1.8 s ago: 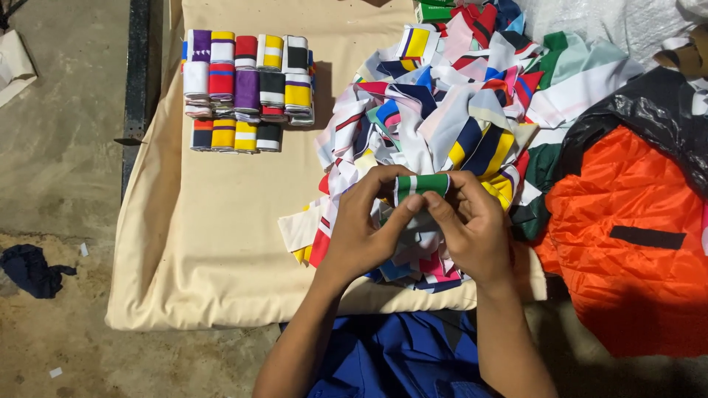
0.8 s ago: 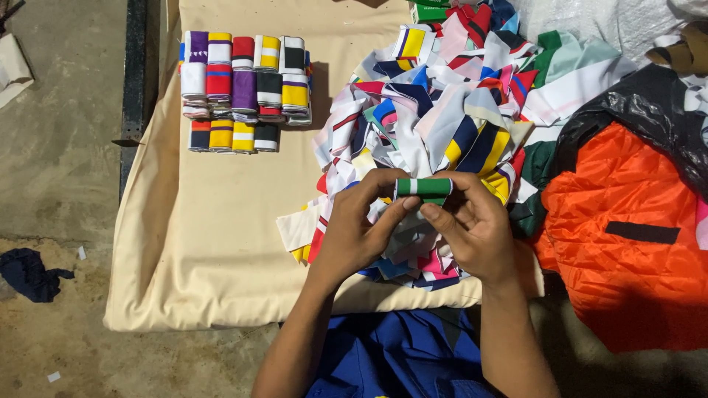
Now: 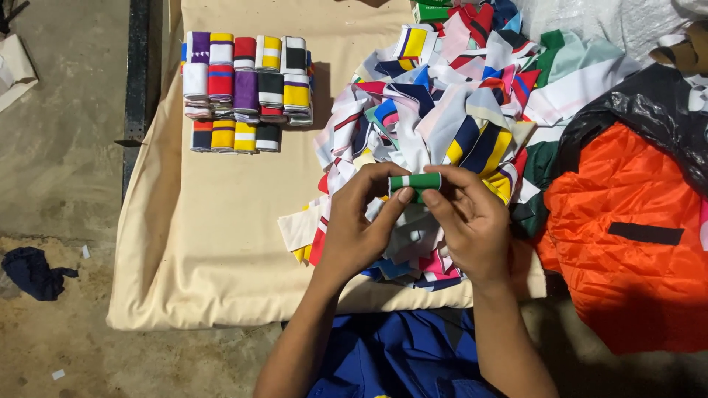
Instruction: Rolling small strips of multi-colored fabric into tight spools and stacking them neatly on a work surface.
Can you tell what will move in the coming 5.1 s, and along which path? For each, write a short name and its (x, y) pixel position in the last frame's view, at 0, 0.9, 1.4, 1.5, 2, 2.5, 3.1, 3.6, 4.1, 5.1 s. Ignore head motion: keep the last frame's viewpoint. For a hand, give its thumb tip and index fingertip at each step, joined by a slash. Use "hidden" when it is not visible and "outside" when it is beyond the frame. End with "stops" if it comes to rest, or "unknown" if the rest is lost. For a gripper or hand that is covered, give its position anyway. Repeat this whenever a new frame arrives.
green fabric strip with white stripe: (415, 185) (422, 193) (424, 195) (421, 197) (425, 191) (425, 189) (423, 194) (417, 188) (422, 197) (427, 197)
left hand: (408, 190)/(406, 165) (409, 201)/(415, 176) (400, 189)/(411, 164) (412, 202)/(411, 172) (416, 197)/(416, 175) (414, 201)/(414, 176) (412, 203)/(417, 174) (405, 198)/(405, 176) (374, 185)/(398, 161) (418, 202)/(420, 183)
right hand: (431, 193)/(429, 164) (438, 200)/(436, 180) (443, 197)/(437, 187) (448, 196)/(432, 187) (438, 193)/(436, 180) (432, 200)/(429, 185) (453, 208)/(433, 184) (432, 197)/(429, 177) (445, 203)/(434, 186) (432, 203)/(430, 186)

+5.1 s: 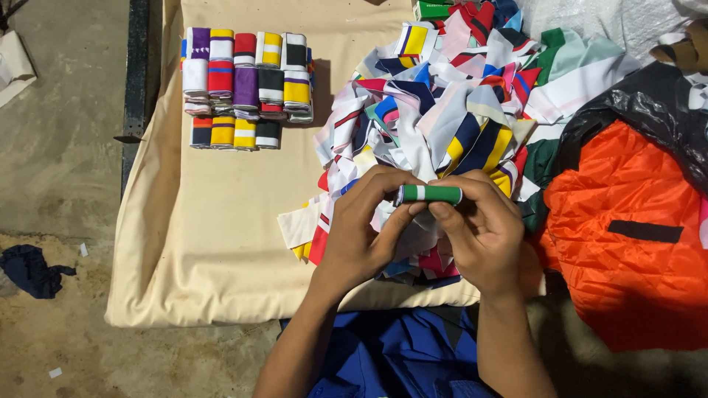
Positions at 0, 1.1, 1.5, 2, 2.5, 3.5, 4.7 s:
green fabric strip with white stripe: (429, 195) (421, 184) (425, 184) (420, 194) (412, 196) (293, 141) (288, 139)
left hand: (421, 200)/(422, 180) (416, 194)/(412, 168) (411, 197)/(414, 174) (408, 203)/(404, 163) (407, 196)/(406, 174) (270, 156)/(260, 147) (286, 159)/(285, 144)
right hand: (434, 200)/(433, 184) (434, 197)/(438, 164) (435, 196)/(430, 174) (449, 208)/(436, 192) (430, 201)/(432, 168) (296, 134)/(302, 125) (295, 138)/(299, 133)

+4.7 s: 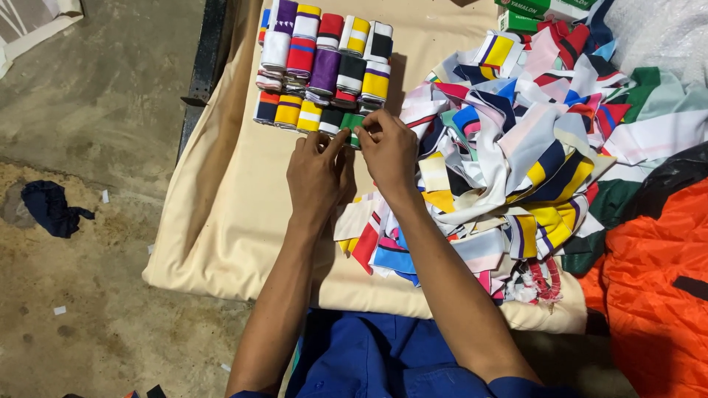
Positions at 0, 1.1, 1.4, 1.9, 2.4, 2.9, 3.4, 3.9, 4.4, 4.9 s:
yellow fabric strip with white backing: hidden hidden hidden (512, 186) (490, 202) (481, 209) (521, 240) (508, 210) (547, 185) (565, 173)
left hand: (346, 149)/(348, 133) (346, 151)/(348, 119) (358, 152)/(357, 129) (387, 228)/(399, 199) (421, 210)/(413, 200) (378, 214)/(368, 204) (537, 243)/(536, 236) (514, 188)/(518, 190) (506, 235)/(507, 200) (519, 223)/(525, 219)
right hand: (358, 128)/(364, 124) (356, 133)/(358, 127) (406, 186)/(411, 160) (518, 197)/(522, 175) (508, 208)/(504, 197) (503, 215)/(494, 201) (508, 254)/(510, 193) (489, 218)/(495, 214) (595, 178)/(601, 173) (624, 145)/(628, 132)

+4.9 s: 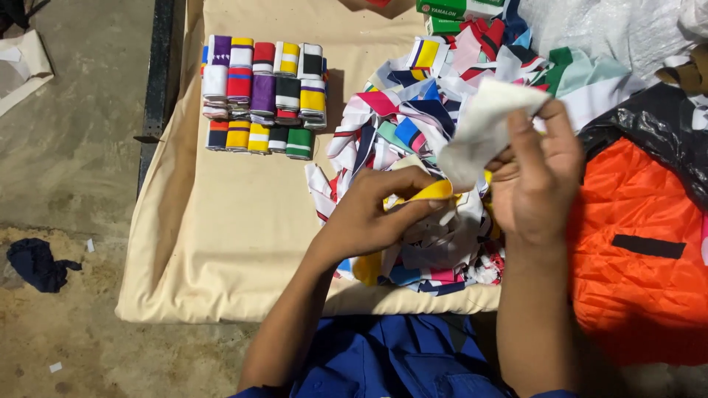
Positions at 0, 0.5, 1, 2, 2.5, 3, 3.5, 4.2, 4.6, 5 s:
yellow fabric strip with white backing: (470, 149) (448, 178) (497, 191) (428, 203) (419, 206) (415, 207) (430, 182) (426, 198) stops
left hand: (438, 201)/(445, 197) (430, 98)/(429, 129) (428, 122)/(405, 162) (428, 159)/(434, 163) (436, 157)/(447, 156) (420, 156)/(439, 139) (419, 192)/(425, 174) (401, 185)/(419, 169) (418, 189)/(424, 173) (418, 190)/(423, 176)
right hand: (512, 116)/(518, 105) (437, 246)/(434, 254) (557, 240)/(645, 158) (429, 237)/(441, 252) (423, 270)/(459, 282) (431, 255)/(433, 256) (438, 187)/(435, 186) (453, 190)/(438, 184) (449, 196)/(436, 185) (448, 189)/(445, 175)

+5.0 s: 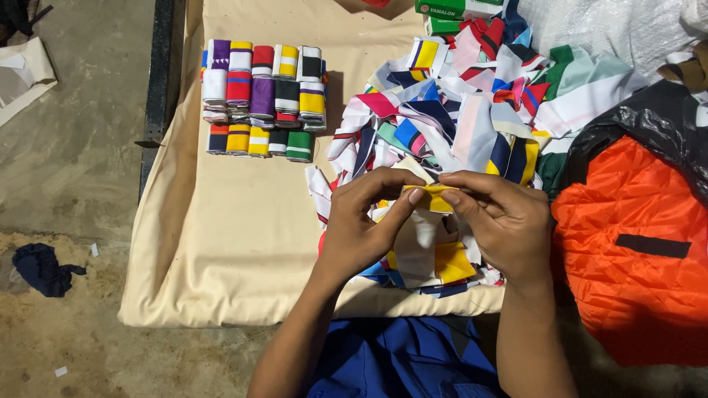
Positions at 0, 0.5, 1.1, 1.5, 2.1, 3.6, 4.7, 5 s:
left hand: (419, 194)/(423, 180) (424, 200)/(426, 184) (413, 199)/(418, 186) (412, 184)/(421, 179) (421, 205)/(422, 191) (420, 207)/(422, 176) (393, 195)/(418, 189) (415, 196)/(420, 180)
right hand: (449, 192)/(446, 178) (441, 198)/(440, 177) (440, 199)/(434, 191) (440, 201)/(435, 187) (440, 201)/(434, 191) (431, 205)/(426, 191) (462, 202)/(443, 196) (438, 195)/(433, 184)

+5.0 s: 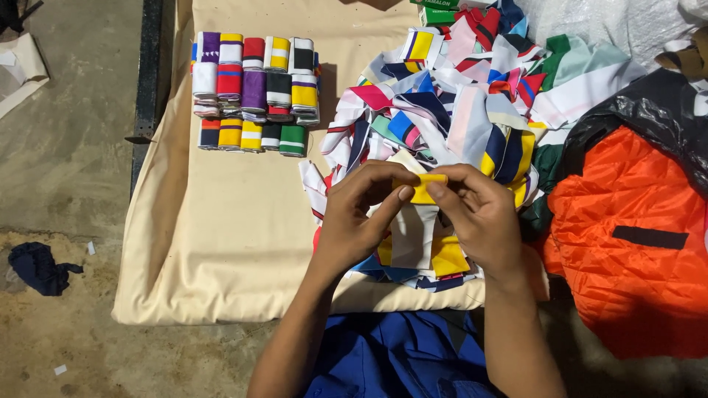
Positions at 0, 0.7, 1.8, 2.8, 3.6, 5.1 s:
yellow fabric strip with white backing: (425, 189) (418, 192) (420, 196) (416, 183) (419, 194) (416, 203)
left hand: (408, 189)/(413, 173) (410, 183)/(415, 178) (402, 195)/(406, 182) (412, 185)/(412, 172) (382, 178)/(404, 162) (392, 196)/(406, 182)
right hand: (432, 188)/(427, 177) (428, 189)/(421, 180) (445, 195)/(430, 182) (426, 192)/(417, 183) (450, 193)/(435, 184) (435, 201)/(427, 191)

